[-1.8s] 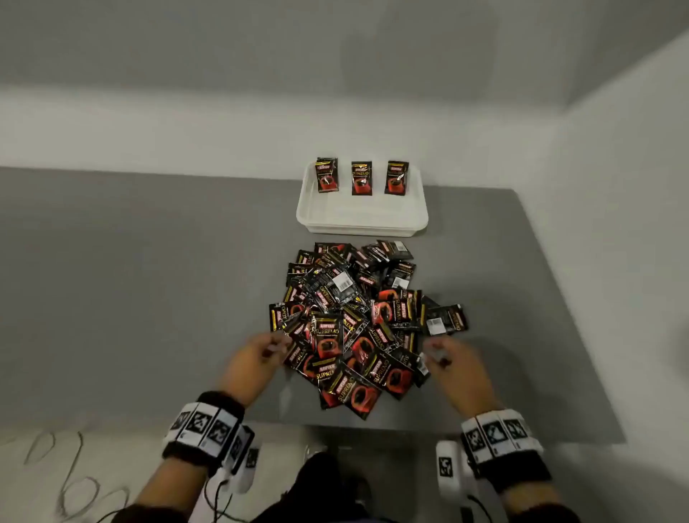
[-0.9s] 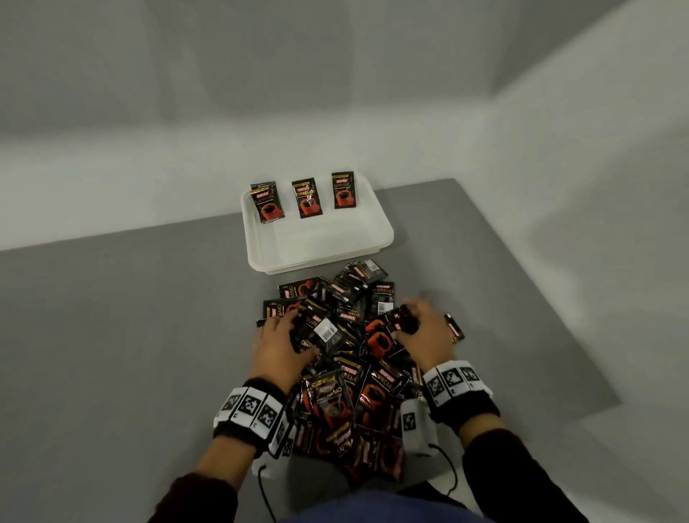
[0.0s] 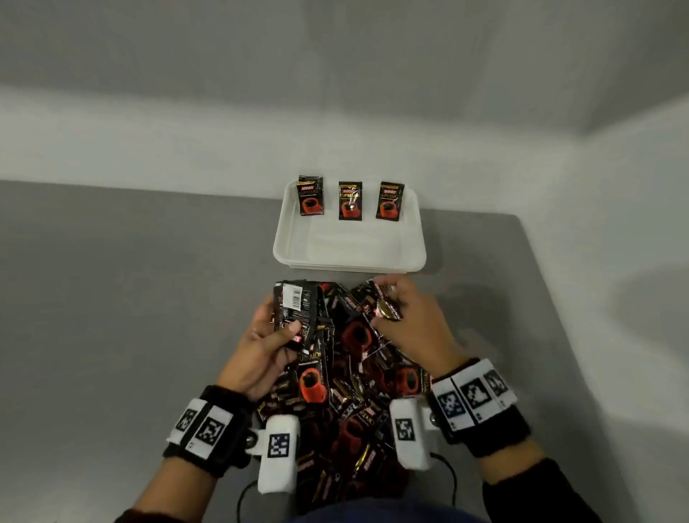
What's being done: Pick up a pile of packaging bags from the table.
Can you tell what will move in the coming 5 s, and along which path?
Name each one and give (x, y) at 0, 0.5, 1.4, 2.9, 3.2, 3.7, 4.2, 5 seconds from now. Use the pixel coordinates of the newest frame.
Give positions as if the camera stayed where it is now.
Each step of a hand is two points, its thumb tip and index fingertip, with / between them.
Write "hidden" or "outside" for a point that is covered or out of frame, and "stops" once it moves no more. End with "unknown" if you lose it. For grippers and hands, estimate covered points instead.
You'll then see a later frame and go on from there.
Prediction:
stack of black coffee sachets with barcode on top: (295, 310) (350, 326) (320, 338) (338, 308) (336, 310) (335, 309) (286, 293) (225, 330)
left hand: (299, 329)/(293, 289) (355, 343)/(356, 301) (326, 303)/(348, 321) (321, 306)/(335, 286) (333, 332)/(347, 300) (329, 329)/(329, 289) (282, 306)/(277, 275) (216, 346)/(211, 314)
right hand: (372, 320)/(372, 283) (358, 323)/(358, 309) (326, 386)/(342, 316) (325, 354)/(349, 322) (325, 356)/(355, 334) (335, 327)/(345, 300) (289, 306)/(297, 284) (230, 341)/(234, 312)

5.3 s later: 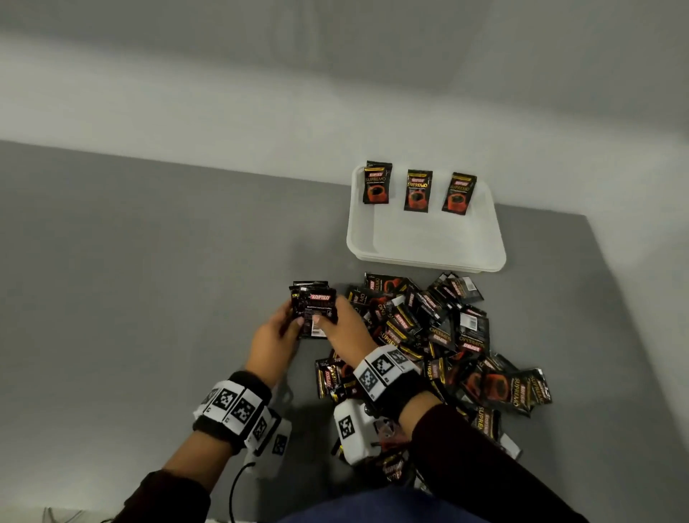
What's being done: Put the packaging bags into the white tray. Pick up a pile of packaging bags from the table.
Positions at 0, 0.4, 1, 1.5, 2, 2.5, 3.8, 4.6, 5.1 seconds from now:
stack of black coffee sachets with barcode on top: (313, 306) (386, 214) (374, 239) stops
stack of black and red coffee sachets: hidden hidden hidden hidden hidden hidden (513, 383) (492, 357) (435, 319)
left hand: (301, 319)/(297, 297) (378, 215)/(377, 213) (373, 237)/(368, 223) (377, 220)/(371, 222) (374, 384)/(376, 374) (382, 422)/(378, 373) (413, 408)/(427, 390) (474, 366)/(481, 341) (423, 339)/(403, 290)
right hand: (314, 314)/(318, 299) (386, 207)/(388, 218) (374, 236)/(382, 237) (398, 223)/(414, 239) (438, 405)/(442, 384) (429, 394)/(437, 361) (518, 389)/(534, 365) (503, 361)/(501, 332) (453, 330)/(438, 314)

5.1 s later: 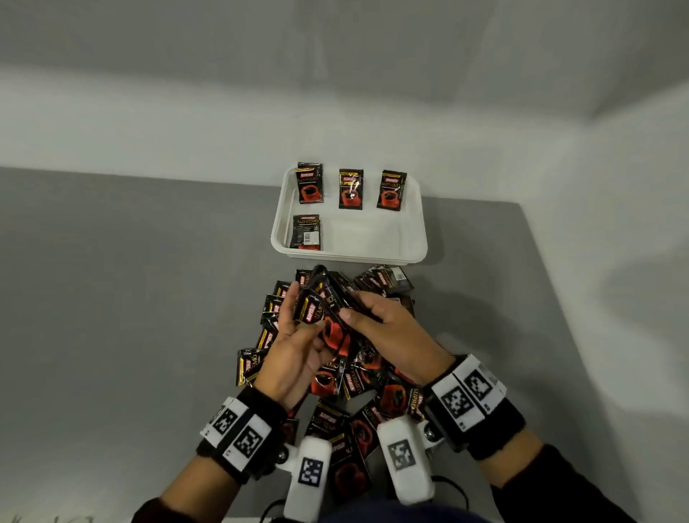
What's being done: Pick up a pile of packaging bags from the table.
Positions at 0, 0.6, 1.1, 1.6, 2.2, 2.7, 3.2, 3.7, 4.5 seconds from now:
stack of black and red coffee sachets: (331, 304) (285, 335) (289, 349) (277, 353) (288, 354) (245, 363) (233, 371) (262, 362) (320, 237)
left hand: (324, 325)/(306, 279) (269, 297)/(286, 297) (280, 302)/(303, 315) (269, 307)/(290, 314) (292, 320)/(287, 298) (258, 332)/(251, 324) (244, 340)/(246, 328) (255, 317)/(274, 314) (311, 253)/(308, 214)
right hand: (339, 311)/(328, 298) (285, 355)/(284, 325) (284, 392)/(279, 351) (318, 340)/(317, 327) (280, 410)/(288, 326) (312, 362)/(318, 332) (319, 344)/(326, 333) (253, 397)/(253, 346) (316, 256)/(325, 230)

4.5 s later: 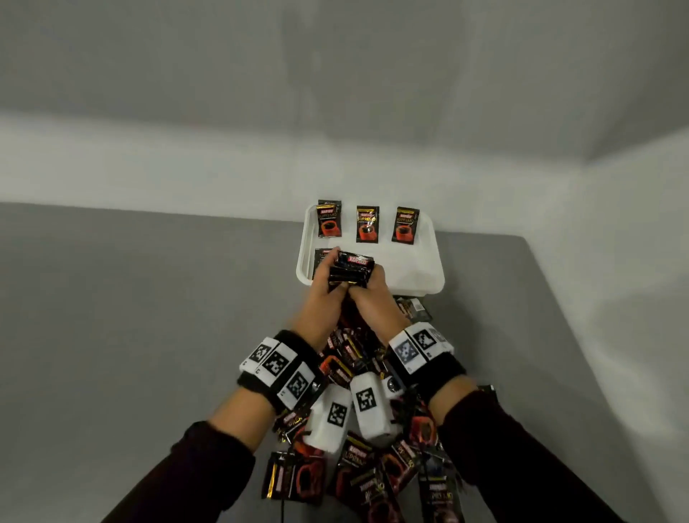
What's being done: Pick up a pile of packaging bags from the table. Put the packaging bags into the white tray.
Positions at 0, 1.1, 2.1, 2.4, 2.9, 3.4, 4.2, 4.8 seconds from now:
stack of black and red coffee sachets: (351, 270) (365, 265) (361, 267) (365, 266) (364, 270) (362, 266) (349, 266) (349, 267)
left hand: (343, 285)/(341, 248) (355, 270)/(352, 240) (350, 263)/(348, 257) (352, 258)/(358, 253) (341, 241)/(344, 228) (350, 262)/(346, 257) (329, 271)/(324, 266) (320, 389)/(328, 376)
right hand: (347, 288)/(355, 263) (369, 264)/(373, 252) (360, 266)/(366, 265) (362, 266)/(362, 267) (367, 269)/(372, 268) (370, 272)/(371, 276) (362, 267)/(371, 274) (388, 422)/(385, 393)

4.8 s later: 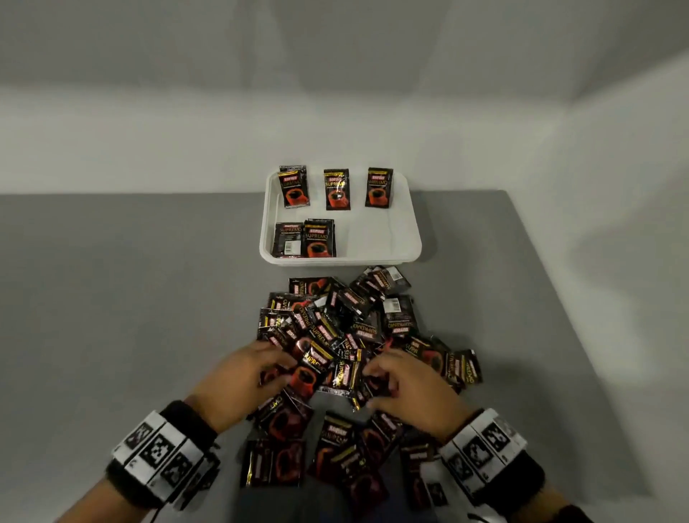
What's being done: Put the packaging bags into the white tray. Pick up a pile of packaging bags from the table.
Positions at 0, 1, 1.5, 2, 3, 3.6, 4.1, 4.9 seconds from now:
bunch of black and red coffee sachets: hidden (237, 387) (265, 470) (257, 473) (263, 410) (247, 389) (274, 368) (231, 385)
left hand: (290, 376)/(298, 360) (229, 394)/(222, 379) (253, 462)/(241, 448) (249, 464)/(236, 441) (265, 398)/(262, 382) (227, 381)/(219, 362) (265, 373)/(264, 341) (222, 354)/(223, 337)
right hand: (363, 403)/(359, 373) (326, 350)/(327, 329) (310, 357)/(324, 341) (321, 343)/(326, 319) (356, 370)/(321, 358) (364, 361)/(332, 329) (282, 359)/(278, 330) (225, 410)/(236, 368)

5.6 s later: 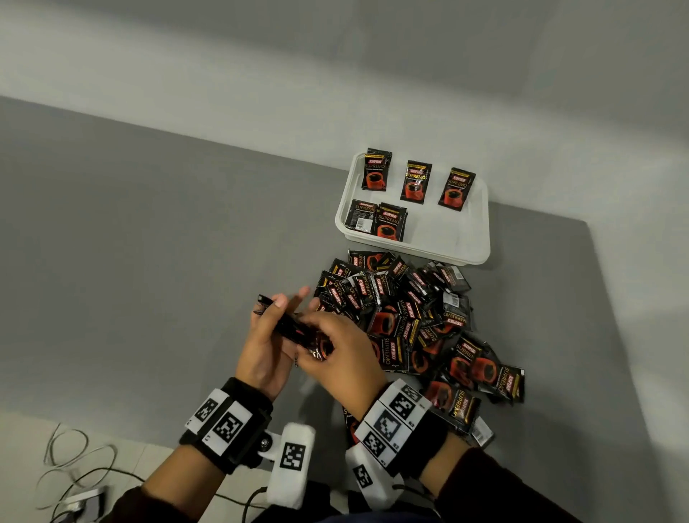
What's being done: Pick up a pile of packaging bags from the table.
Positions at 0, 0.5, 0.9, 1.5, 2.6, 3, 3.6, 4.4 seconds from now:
bunch of black and red coffee sachets: (291, 327) (260, 341) (243, 356) (224, 353) (278, 338) (273, 337) (268, 337) (274, 342)
left hand: (286, 296)/(288, 298) (259, 310)/(258, 292) (243, 324)/(250, 312) (222, 323)/(227, 314) (284, 306)/(289, 290) (279, 311)/(286, 302) (275, 312)/(281, 292) (281, 316)/(287, 298)
right hand: (293, 345)/(295, 322) (292, 371)/(292, 327) (321, 357)/(319, 325) (306, 342)/(307, 328) (278, 344)/(284, 333) (383, 361)/(381, 333) (387, 351)/(389, 326) (364, 387)/(354, 383)

